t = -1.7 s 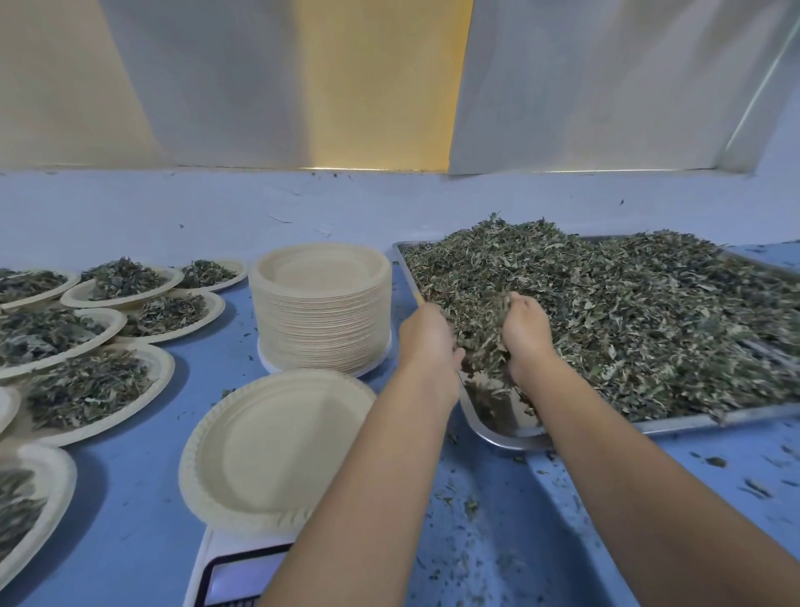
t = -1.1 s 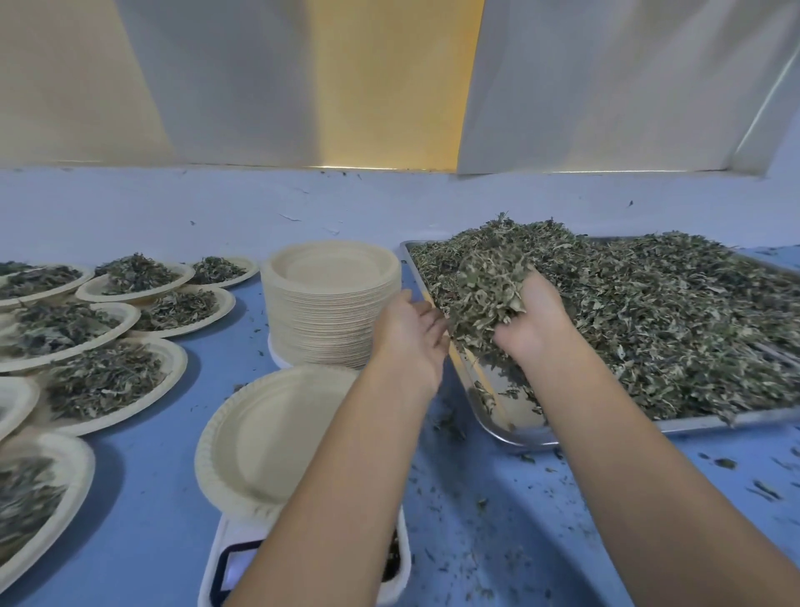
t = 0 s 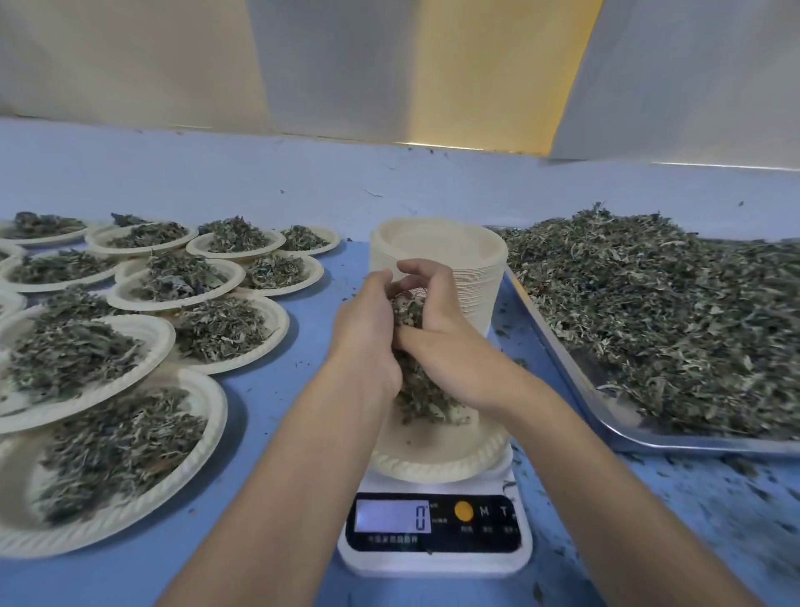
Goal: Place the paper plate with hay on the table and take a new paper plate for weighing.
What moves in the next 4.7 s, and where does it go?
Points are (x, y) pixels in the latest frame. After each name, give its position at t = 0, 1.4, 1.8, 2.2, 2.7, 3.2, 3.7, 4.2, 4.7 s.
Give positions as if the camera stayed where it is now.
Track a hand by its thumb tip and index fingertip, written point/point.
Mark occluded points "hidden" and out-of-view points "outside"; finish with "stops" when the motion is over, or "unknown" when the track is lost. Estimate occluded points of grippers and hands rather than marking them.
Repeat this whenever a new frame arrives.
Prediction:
handful of dried leaves: (415, 350) (424, 399) stops
left hand: (393, 270)/(413, 285) (335, 254)/(353, 274) (341, 260)/(357, 277) (341, 263)/(357, 279) (346, 264)/(361, 282) (370, 269)/(389, 280) (327, 272)/(342, 279) (352, 269)/(371, 275) (394, 264)/(421, 266)
right hand: (383, 327)/(395, 261) (424, 301)/(417, 302) (419, 308)/(417, 312) (449, 318)/(450, 348) (430, 292)/(428, 308) (385, 316)/(387, 299) (410, 342)/(406, 330) (413, 292)/(411, 277) (395, 300)/(395, 281)

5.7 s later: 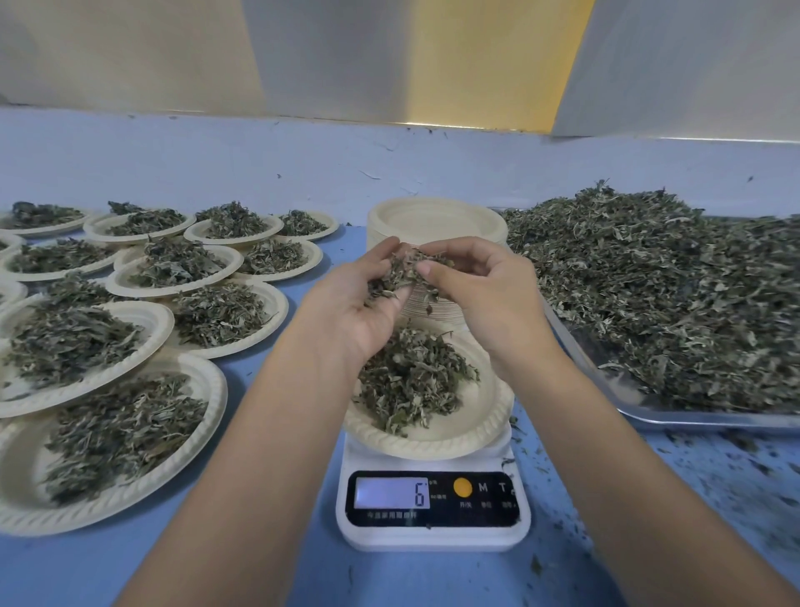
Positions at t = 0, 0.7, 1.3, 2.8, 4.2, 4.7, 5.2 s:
left hand: (393, 265)/(408, 239) (380, 266)/(396, 243) (401, 267)/(423, 237) (397, 240)/(421, 239) (613, 244)/(636, 262) (605, 243)/(641, 256) (451, 221)/(479, 210)
right hand: (415, 266)/(421, 249) (420, 293)/(408, 312) (387, 280)/(392, 248) (383, 281)/(389, 250) (643, 275)/(630, 246) (606, 272)/(599, 245) (514, 273)/(493, 261)

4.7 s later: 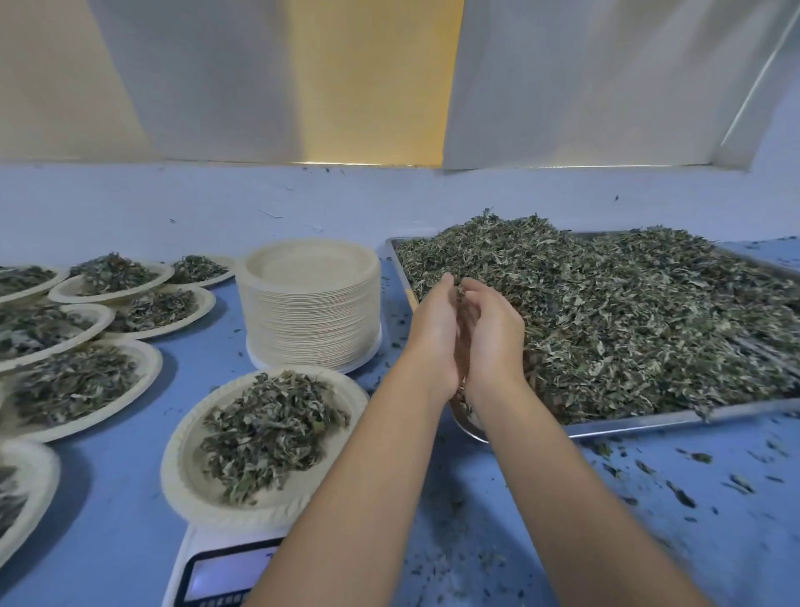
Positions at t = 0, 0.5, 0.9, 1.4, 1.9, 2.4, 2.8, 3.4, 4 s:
paper plate: (265, 444) (265, 444) (265, 444) (257, 440) (107, 362) outside outside outside outside
handful of dried leaves: (268, 432) (268, 432) (268, 432) (258, 424) (118, 347) outside outside outside outside
left hand: (456, 276)/(485, 286) (287, 272)/(315, 259) (200, 349)/(227, 337) (217, 373)/(224, 346) (82, 327)/(91, 283) outside outside outside outside
right hand: (464, 302)/(456, 277) (376, 312)/(349, 303) (367, 349)/(339, 338) (351, 352)/(330, 333) (243, 286)/(208, 262) (106, 291)/(100, 296) (3, 288)/(22, 294) outside outside

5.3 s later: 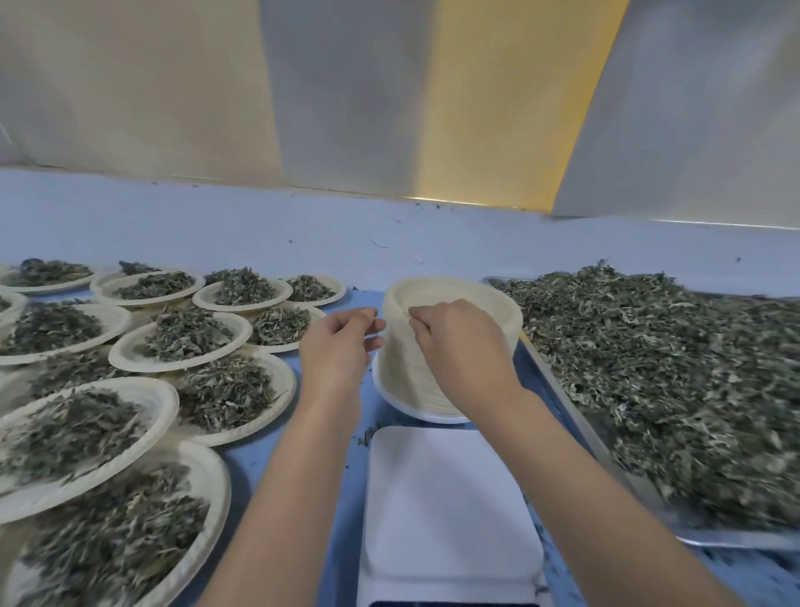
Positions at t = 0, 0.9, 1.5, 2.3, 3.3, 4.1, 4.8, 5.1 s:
paper plate: (451, 308) (449, 282) (455, 302) (440, 476) (453, 498) stops
left hand: (369, 311)/(379, 311) (374, 314)/(383, 314) (372, 310)/(375, 317) (368, 416)/(353, 425) (546, 378)/(557, 401) (634, 381)/(653, 403) (596, 363)/(626, 384) (575, 380)/(601, 382)
right hand: (419, 309)/(418, 330) (438, 319)/(418, 311) (516, 289)/(530, 247) (485, 414)/(492, 414) (576, 383)/(569, 374) (587, 409)/(587, 379) (583, 404)/(584, 396) (638, 369)/(626, 371)

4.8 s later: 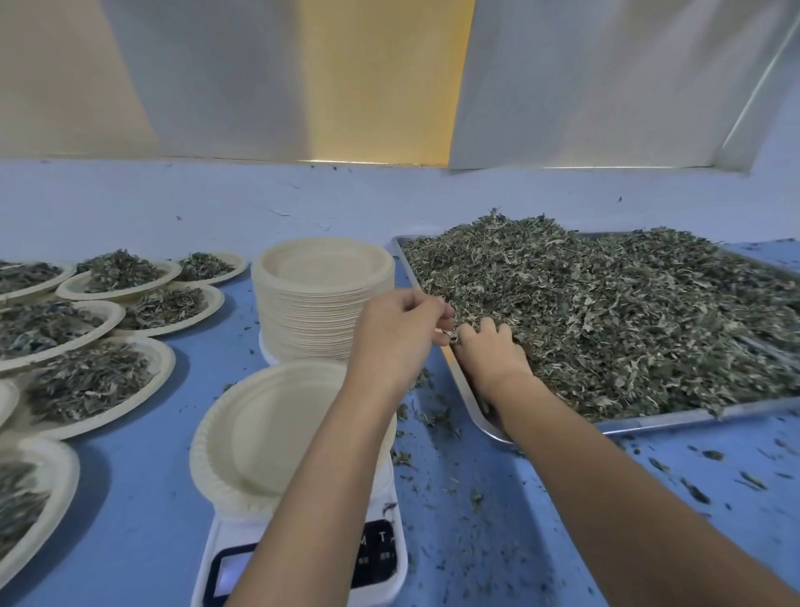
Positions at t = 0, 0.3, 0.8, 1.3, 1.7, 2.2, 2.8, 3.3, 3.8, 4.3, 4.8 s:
handful of dried leaves: (488, 335) (484, 333) (500, 306) (345, 281) (290, 362) (286, 371) (280, 389) (302, 419) stops
left hand: (437, 298)/(458, 312) (430, 317)/(451, 315) (425, 309)/(441, 316) (275, 301)/(309, 303) (233, 315)/(283, 311) (250, 314)/(274, 317) (212, 300)/(239, 305) (205, 299)/(232, 301) (223, 296)/(261, 299) (203, 305)/(234, 304) (193, 314)/(235, 312)
right hand: (465, 342)/(468, 335) (506, 302)/(500, 307) (520, 293)/(506, 285) (345, 257)/(317, 254) (263, 314)/(253, 331) (263, 306)/(267, 309) (282, 328)/(289, 343) (308, 346)/(276, 332) (280, 302)/(263, 313) (229, 352)/(231, 325) (265, 337)/(254, 323)

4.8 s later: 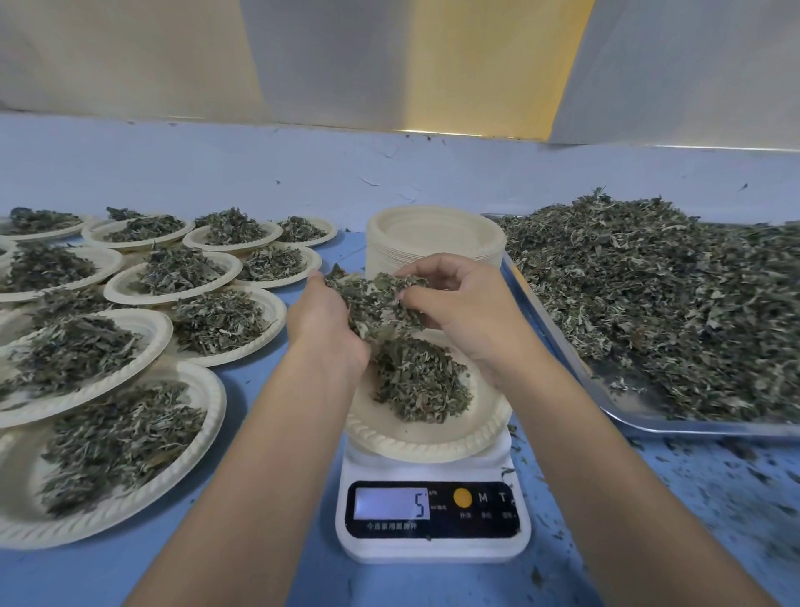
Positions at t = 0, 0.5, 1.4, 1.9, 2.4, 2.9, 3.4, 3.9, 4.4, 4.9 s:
left hand: (322, 267)/(354, 270) (307, 265)/(328, 272) (340, 262)/(370, 269) (345, 254)/(376, 259) (369, 216)/(396, 221) (504, 234)/(529, 244) (619, 280)/(627, 289) (622, 286)/(614, 291) (618, 281)/(643, 292) (460, 261)/(486, 235)
right hand: (394, 294)/(391, 279) (394, 349)/(397, 342) (370, 292)/(374, 278) (413, 260)/(402, 259) (435, 226)/(415, 233) (567, 257)/(554, 246) (623, 302)/(616, 304) (625, 296)/(622, 277) (608, 282)/(608, 281) (520, 279)/(504, 259)

